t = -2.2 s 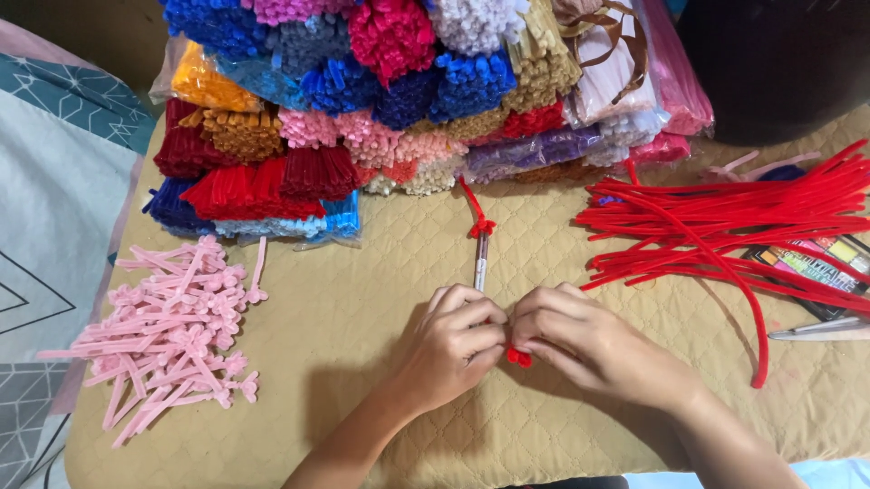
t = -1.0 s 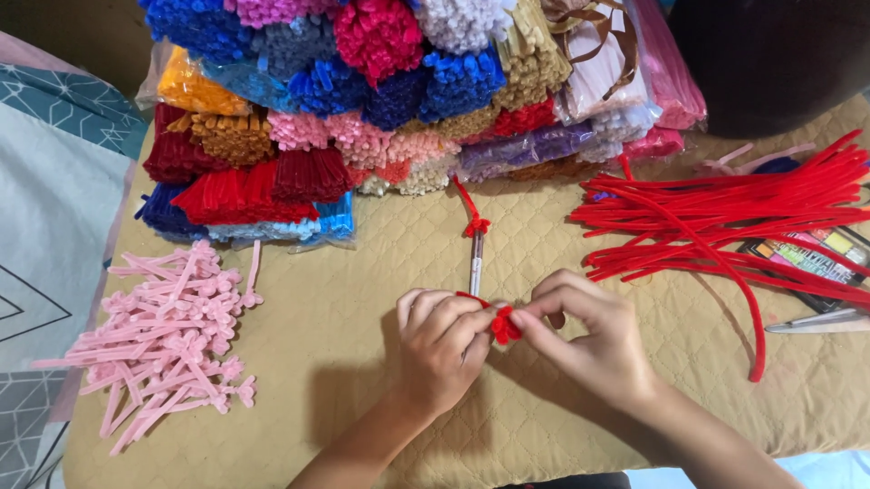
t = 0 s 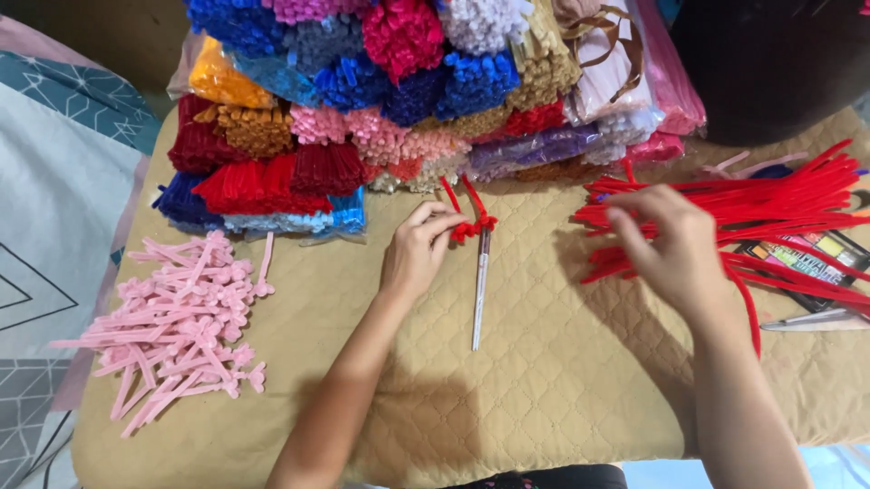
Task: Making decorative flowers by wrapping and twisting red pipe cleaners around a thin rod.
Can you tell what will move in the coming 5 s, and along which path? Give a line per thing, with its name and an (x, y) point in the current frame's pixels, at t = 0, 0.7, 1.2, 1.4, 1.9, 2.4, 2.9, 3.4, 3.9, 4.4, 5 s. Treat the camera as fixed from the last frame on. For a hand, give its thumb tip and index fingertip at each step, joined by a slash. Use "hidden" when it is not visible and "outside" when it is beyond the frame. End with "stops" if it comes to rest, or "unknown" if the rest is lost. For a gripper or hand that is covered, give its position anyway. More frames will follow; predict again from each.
thin silver-tipped rod: (480, 288) (486, 287) (491, 347) (492, 364) (486, 359) (488, 351) (483, 327) (436, 268) (481, 303) (450, 270) (439, 272)
single red pipe cleaner: (734, 278) (662, 230) (619, 256) (563, 314) (522, 315) (519, 307) (509, 302) (476, 267) (505, 295) (474, 260) (477, 258)
left hand: (445, 228)/(466, 220) (499, 291)/(474, 277) (489, 339)/(505, 334) (496, 344)/(503, 354) (508, 363)/(485, 371) (510, 356)/(489, 367) (507, 329)/(498, 341) (464, 269)/(464, 276) (492, 298)/(489, 303) (463, 269)/(459, 269) (473, 272)/(475, 276)
right hand: (614, 212)/(609, 203) (652, 228)/(657, 225) (671, 233)/(634, 236) (550, 332)/(541, 336) (513, 337)/(510, 336) (510, 331)/(508, 324) (509, 301)/(507, 292) (493, 277)/(496, 276) (511, 283)/(511, 277) (505, 280)/(506, 278) (490, 263)/(491, 263)

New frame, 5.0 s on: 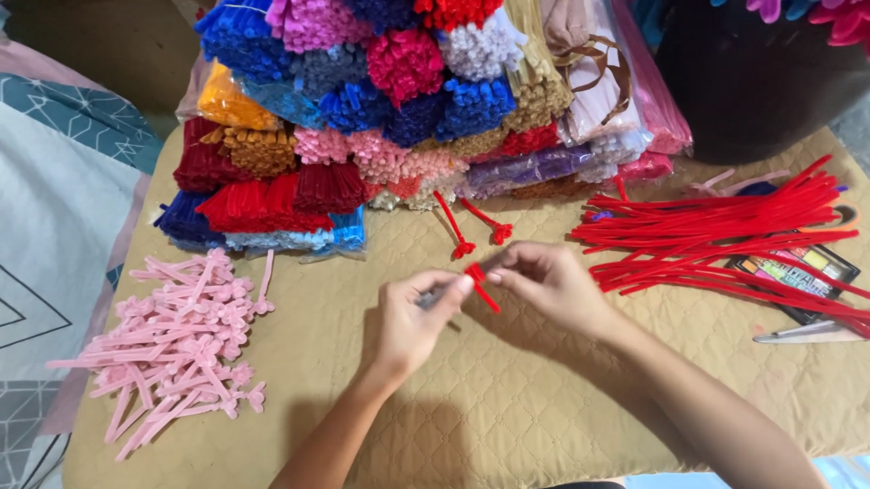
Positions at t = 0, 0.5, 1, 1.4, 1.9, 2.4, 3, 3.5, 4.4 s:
thin silver-tipped rod: (446, 289) (473, 308) (445, 294) (463, 306) (450, 297) (450, 293) (463, 293) (439, 300) (464, 279)
single red pipe cleaner: (476, 274) (493, 298) (478, 281) (492, 297) (483, 281) (477, 275) (474, 290) (472, 280) (469, 280)
left hand: (472, 288)/(474, 292) (483, 309)/(475, 309) (470, 299)/(472, 304) (479, 304)/(473, 302) (475, 296)/(475, 300) (467, 289)/(461, 286) (470, 300)/(470, 290) (473, 294)/(472, 279) (464, 288)/(468, 279)
right hand: (488, 279)/(489, 279) (509, 291)/(517, 294) (500, 280)/(496, 278) (516, 288)/(513, 293) (500, 276)/(495, 275) (487, 270)/(490, 276) (474, 297)/(472, 289) (472, 293)/(471, 291) (481, 289)/(485, 280)

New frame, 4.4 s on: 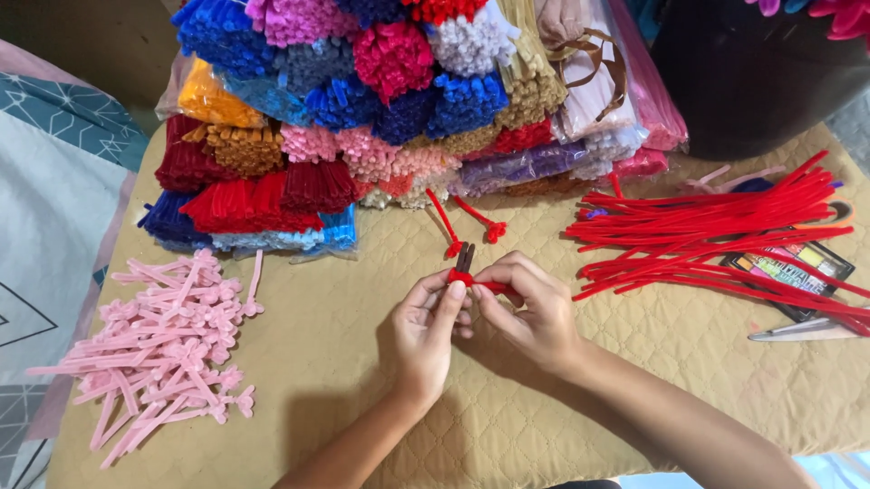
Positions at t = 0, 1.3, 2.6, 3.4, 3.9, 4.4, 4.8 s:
thin silver-tipped rod: (458, 278) (467, 239) (480, 355) (464, 340) (467, 347) (566, 235) (513, 314)
single red pipe cleaner: (464, 280) (474, 292) (491, 286) (496, 307) (498, 307) (504, 309) (485, 283)
left hand: (458, 288)/(462, 279) (449, 283)/(464, 286) (464, 311)/(483, 301) (486, 307)/(482, 297) (494, 307)/(494, 304) (491, 310)/(494, 304) (474, 290)/(476, 280)
right hand: (476, 289)/(479, 281) (492, 299)/(491, 297) (488, 300)/(491, 310) (490, 287)/(485, 270) (485, 286)/(488, 296) (619, 161)/(616, 187) (504, 297)/(497, 277)

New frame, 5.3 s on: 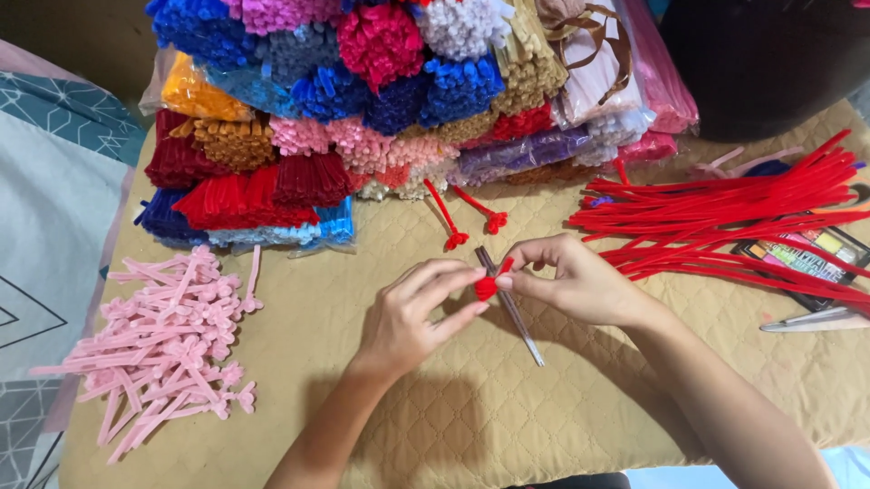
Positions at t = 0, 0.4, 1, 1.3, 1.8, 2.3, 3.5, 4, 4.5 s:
single red pipe cleaner: (487, 285) (485, 287) (471, 264) (480, 273) (472, 276) (468, 274) (491, 300) (498, 317) (477, 296)
left hand: (483, 303)/(483, 272) (474, 293)/(472, 290) (455, 290)/(453, 284) (467, 299)/(465, 293) (465, 294)/(459, 287) (460, 286)/(454, 285) (476, 302)/(474, 302) (483, 325)/(481, 322) (463, 308)/(460, 307)
right hand: (508, 286)/(507, 293) (494, 290)/(494, 293) (528, 232)/(515, 217) (529, 232)/(527, 217) (498, 276)/(485, 265) (488, 296)/(498, 291) (498, 277)/(487, 265) (518, 277)/(522, 279) (511, 248)/(519, 250)

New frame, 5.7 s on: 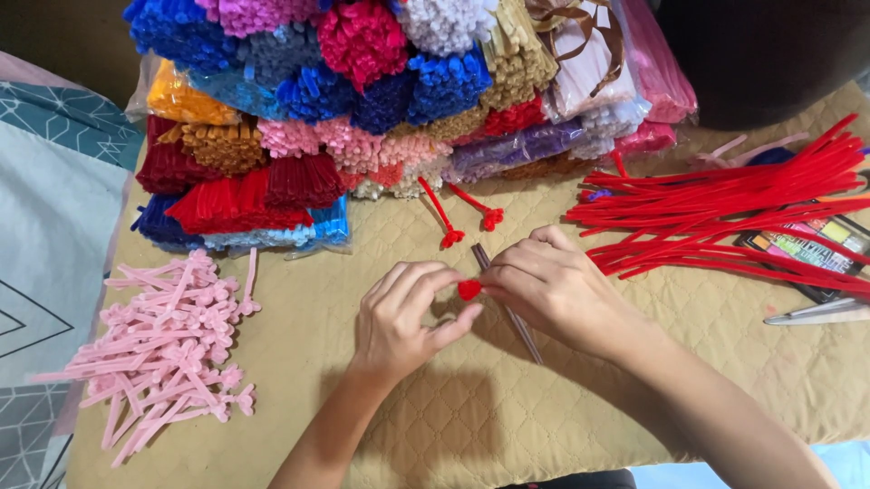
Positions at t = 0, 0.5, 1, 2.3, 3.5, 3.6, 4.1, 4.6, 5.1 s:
left hand: (475, 302)/(460, 279) (468, 297)/(468, 290) (467, 303)/(471, 298) (461, 291)/(463, 307) (458, 291)/(449, 293) (454, 291)/(446, 292) (459, 296)/(452, 298) (460, 298)/(456, 298) (451, 294)/(446, 296)
right hand: (485, 286)/(489, 285) (486, 286)/(488, 290) (522, 295)/(511, 300) (481, 296)/(478, 291) (475, 287)/(477, 268) (467, 283)/(465, 276) (473, 288)/(479, 290) (476, 293)/(475, 296) (471, 289)/(466, 279)

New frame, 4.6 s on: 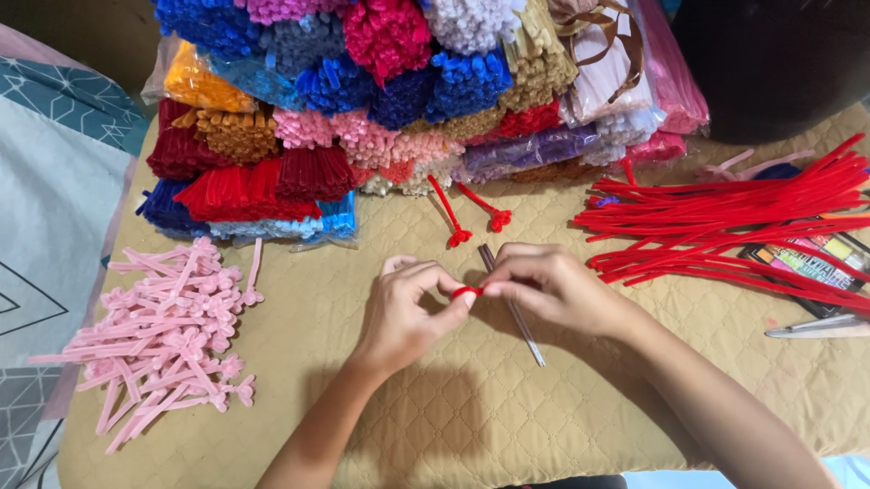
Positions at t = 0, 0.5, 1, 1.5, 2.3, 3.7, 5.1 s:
left hand: (470, 296)/(466, 296) (461, 292)/(455, 294) (460, 289)/(461, 301) (454, 282)/(454, 298) (463, 293)/(463, 284) stops
right hand: (487, 291)/(485, 294) (482, 287)/(477, 277) (487, 295)/(476, 288) (487, 283)/(476, 275) (489, 296)/(491, 296) (494, 277)/(497, 293) (492, 290)/(479, 277)

